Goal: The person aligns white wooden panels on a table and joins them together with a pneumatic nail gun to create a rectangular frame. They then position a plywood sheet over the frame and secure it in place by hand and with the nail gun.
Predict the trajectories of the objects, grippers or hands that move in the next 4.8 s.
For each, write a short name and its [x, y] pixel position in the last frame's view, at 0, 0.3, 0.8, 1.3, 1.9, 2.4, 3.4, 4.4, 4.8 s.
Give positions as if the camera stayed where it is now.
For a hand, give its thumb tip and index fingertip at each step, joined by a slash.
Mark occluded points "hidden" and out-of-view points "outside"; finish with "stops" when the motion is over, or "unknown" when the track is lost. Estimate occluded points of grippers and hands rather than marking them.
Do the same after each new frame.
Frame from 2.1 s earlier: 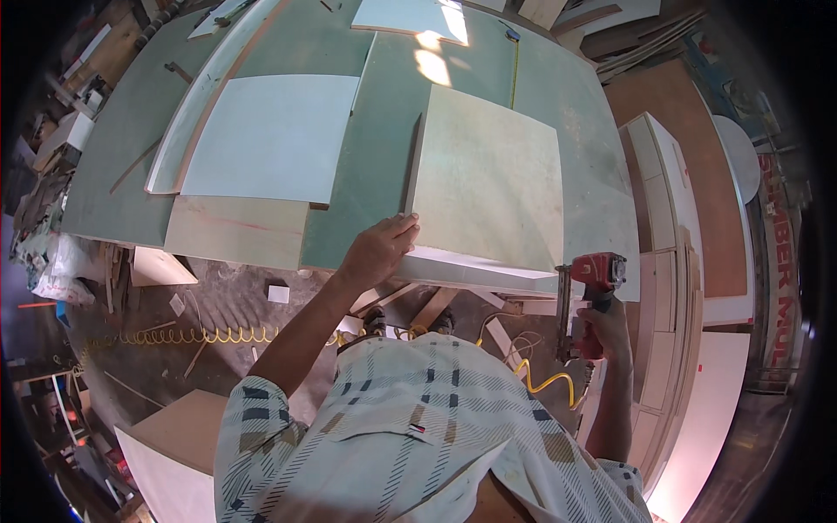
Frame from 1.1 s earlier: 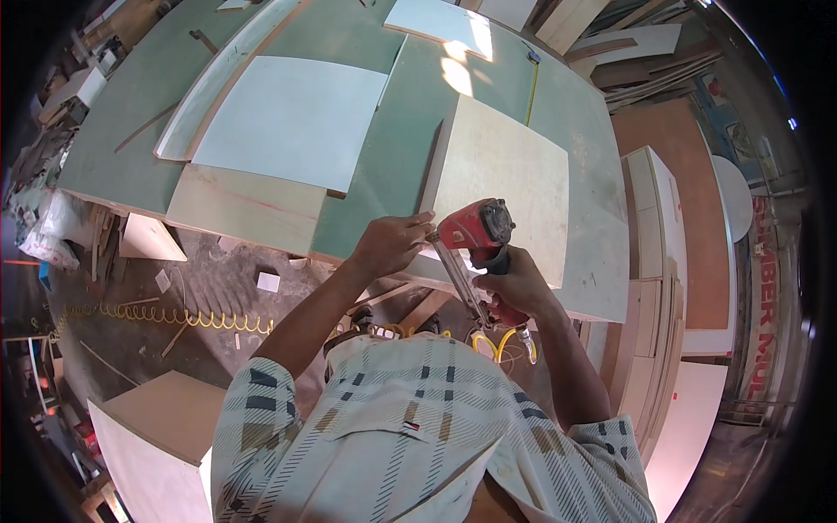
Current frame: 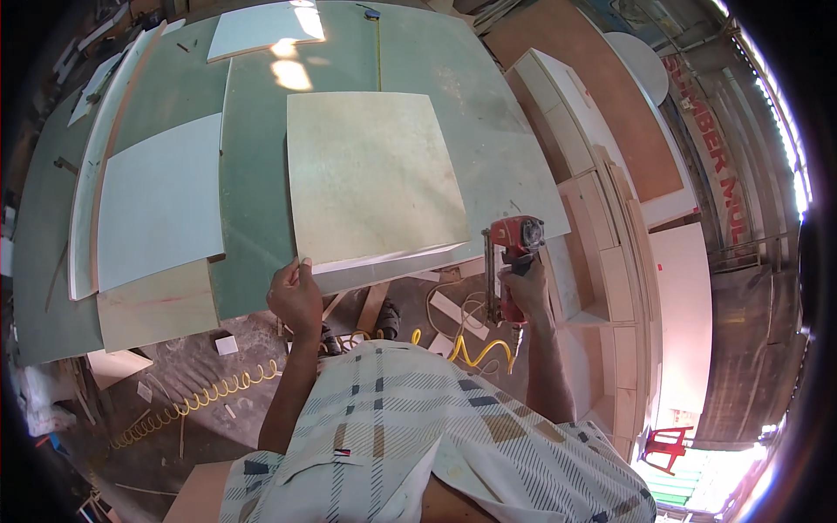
red pneumatic nail gun: [513, 261] [504, 258] [404, 259] [348, 263] [341, 256] [490, 257] [489, 259] [447, 260] [430, 263]
square plywood sheet: [374, 175] [371, 173] [364, 166] [362, 163] [362, 164] [369, 171] [374, 176] [364, 171] [362, 170]
left hand: [304, 258]/[297, 258] [301, 258]/[294, 259] [297, 259]/[294, 254] [302, 258]/[298, 250] [301, 259]/[288, 241] [355, 259]/[344, 237] [375, 291]/[360, 275] [338, 244]/[340, 249] [342, 243]/[343, 252]
right hand: [503, 268]/[507, 260] [496, 270]/[501, 257] [410, 282]/[412, 263] [363, 285]/[363, 265] [367, 276]/[365, 258] [486, 274]/[489, 262] [485, 276]/[487, 267] [450, 279]/[453, 269] [439, 281]/[442, 270]

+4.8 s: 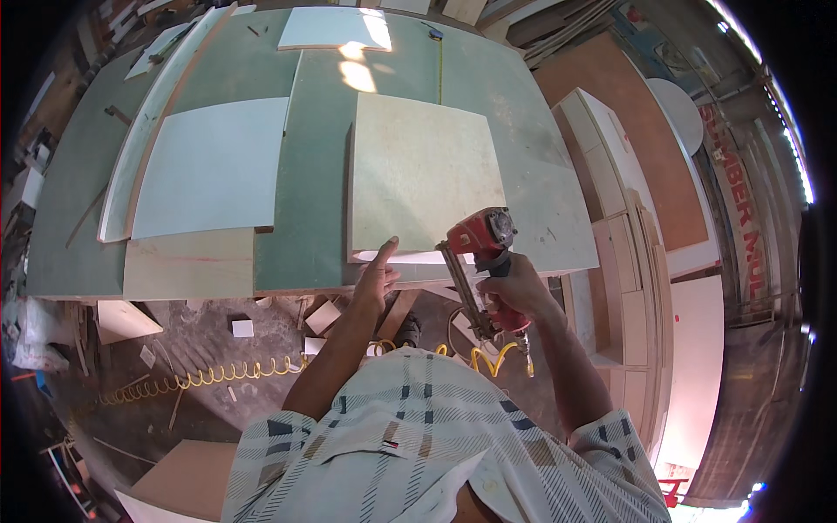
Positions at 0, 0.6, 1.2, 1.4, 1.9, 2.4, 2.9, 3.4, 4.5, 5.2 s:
red pneumatic nail gun: [480, 261] [466, 255] [451, 252] [446, 250] [501, 241] [556, 234] [545, 223] stops
square plywood sheet: [425, 171] [426, 169] [433, 168] [433, 168] [433, 168] [444, 171] [437, 174] [461, 161] [466, 154] [501, 143]
left hand: [392, 238]/[387, 250] [393, 239]/[389, 257] [299, 268]/[331, 284] [293, 277]/[321, 291] [308, 212]/[311, 222] [345, 138]/[335, 140] [325, 137]/[314, 138] [336, 131]/[324, 133] [453, 128]/[436, 109] [460, 129]/[449, 114]
right hand: [483, 284]/[486, 274] [471, 282]/[472, 268] [457, 277]/[455, 264] [456, 273]/[453, 261] [500, 266]/[498, 247] [551, 234]/[552, 233] [547, 208]/[550, 211] [473, 145]/[476, 142] [479, 147]/[479, 147] [468, 139]/[472, 132]

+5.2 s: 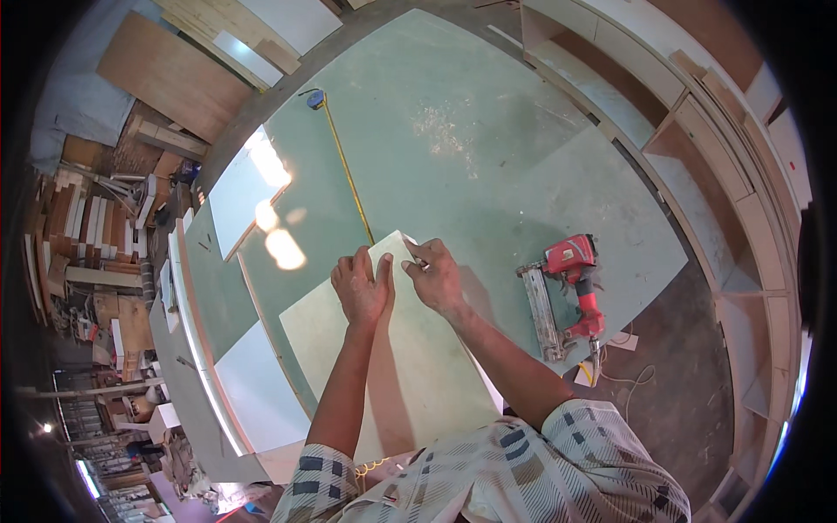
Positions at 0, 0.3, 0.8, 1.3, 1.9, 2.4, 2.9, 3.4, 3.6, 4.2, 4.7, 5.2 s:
red pneumatic nail gun: [569, 288] [569, 288] [577, 279] [459, 238] [397, 243] [394, 248] [400, 243] [389, 258] [335, 319] [361, 286] [408, 264] [255, 340]
square plywood sheet: [386, 346] [379, 359] [373, 357] [381, 352] [379, 353] [380, 354] [375, 363] [367, 364] [369, 363] [371, 361] [360, 373] [359, 362]
left hand: [387, 256]/[366, 245] [394, 252]/[374, 245] [390, 247]/[364, 238] [387, 247]/[366, 237] [386, 249]/[364, 239] [387, 249]/[365, 240] [386, 251]/[358, 238] [315, 300]/[295, 308] [319, 299]/[304, 305] [316, 297]/[309, 306] [309, 303]/[308, 314] [308, 300]/[308, 310]
right hand: [403, 262]/[406, 239] [487, 247]/[490, 235] [574, 285]/[582, 271] [478, 237]/[483, 215] [422, 234]/[429, 226] [421, 240]/[426, 233] [423, 235]/[424, 230] [414, 243]/[414, 236] [370, 299]/[372, 289] [391, 264]/[396, 254] [417, 249]/[437, 234] [290, 316]/[290, 304]

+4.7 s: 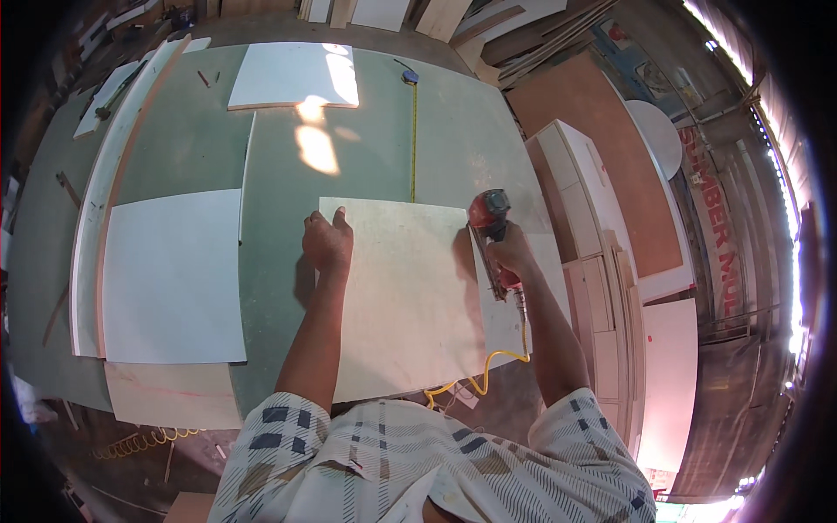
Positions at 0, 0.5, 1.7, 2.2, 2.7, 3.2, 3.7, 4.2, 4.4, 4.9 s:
red pneumatic nail gun: [492, 235] [443, 194] [373, 195] [374, 196] [378, 243] [376, 254] [380, 289] [379, 320] [386, 334] [382, 339]
left hand: [344, 207]/[325, 216] [350, 204]/[330, 212] [354, 206]/[341, 209] [352, 226]/[336, 229] [353, 291]/[332, 294] [356, 292]/[334, 299] [372, 317]/[337, 298] [364, 360]/[337, 323] [363, 374]/[326, 340] [361, 380]/[330, 339]
right hand: [488, 231]/[494, 231] [439, 204]/[445, 196] [378, 204]/[382, 202] [375, 204]/[380, 204] [381, 254]/[385, 249] [383, 269]/[388, 262] [390, 304]/[396, 299] [391, 337]/[394, 328] [396, 352]/[401, 346] [397, 360]/[397, 347]

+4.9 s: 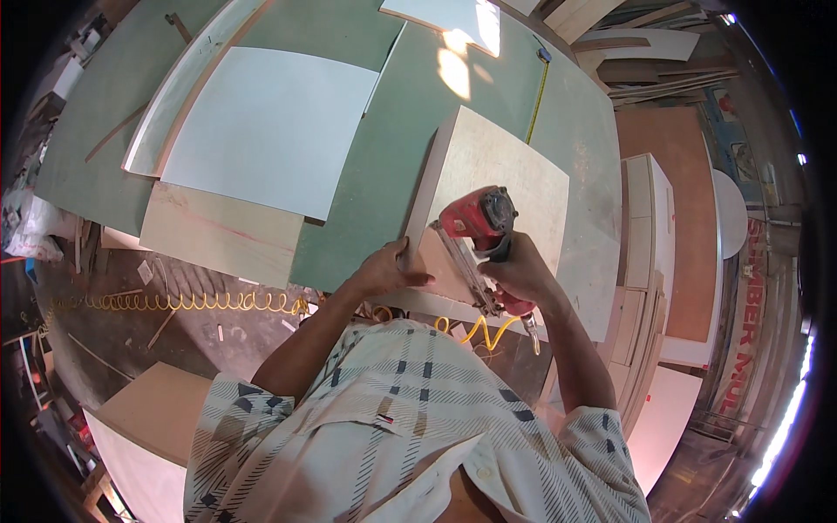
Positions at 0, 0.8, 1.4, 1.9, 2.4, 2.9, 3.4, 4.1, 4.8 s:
red pneumatic nail gun: [476, 242] [465, 279] [543, 274] [599, 209] [589, 206] [589, 231] [588, 239] [585, 265] [582, 288]
square plywood sheet: [490, 208] [486, 211] [506, 220] [515, 231] [506, 231] [497, 230] [493, 225] [490, 224] [483, 213]
left hand: [430, 282]/[403, 239] [412, 301]/[392, 256] [385, 294]/[375, 298] [459, 277]/[432, 272] [456, 276]/[428, 272] [462, 272]/[423, 272] [460, 270]/[422, 264] [466, 270]/[428, 258] [460, 262]/[412, 263]
right hand: [484, 266]/[486, 255] [475, 304]/[476, 291] [550, 297]/[548, 283] [599, 216]/[601, 216] [591, 213]/[593, 211] [590, 240]/[592, 237] [589, 250]/[590, 245] [586, 277]/[587, 272] [582, 299]/[587, 298]

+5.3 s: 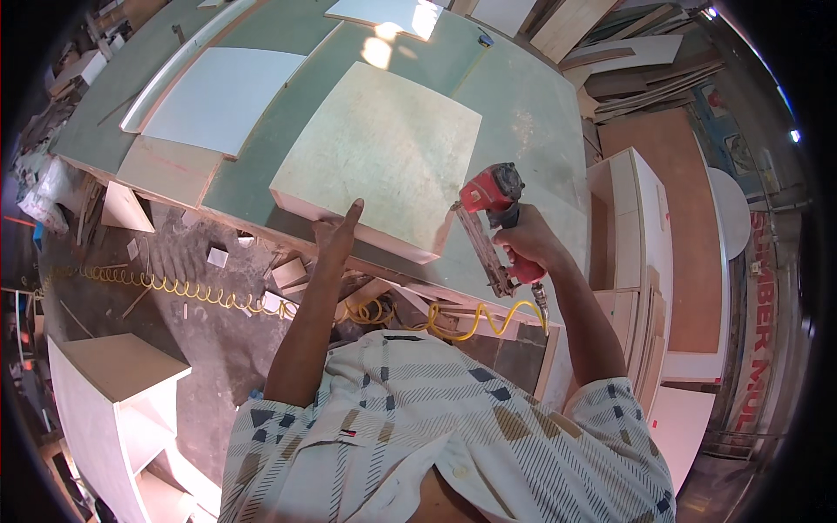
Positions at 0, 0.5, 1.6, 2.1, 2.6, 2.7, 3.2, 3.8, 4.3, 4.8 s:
red pneumatic nail gun: [494, 220] [489, 242] [499, 113] [494, 119] [483, 110] [473, 102] [469, 100] [442, 80] [444, 83] [424, 73]
left hand: [360, 201]/[327, 216] [361, 201]/[327, 216] [340, 142]/[317, 125] [414, 137]/[403, 102] [414, 138]/[403, 102] [416, 139]/[404, 103] [418, 140]/[405, 103] [419, 141]/[407, 102] [421, 140]/[408, 100] [385, 140]/[369, 108]
right hand: [497, 238]/[499, 232] [492, 261]/[495, 253] [498, 115]/[503, 116] [493, 122]/[496, 122] [483, 114]/[486, 115] [475, 107]/[478, 107] [471, 105]/[474, 106] [444, 85]/[448, 86] [445, 88]/[449, 88] [425, 77]/[429, 77]

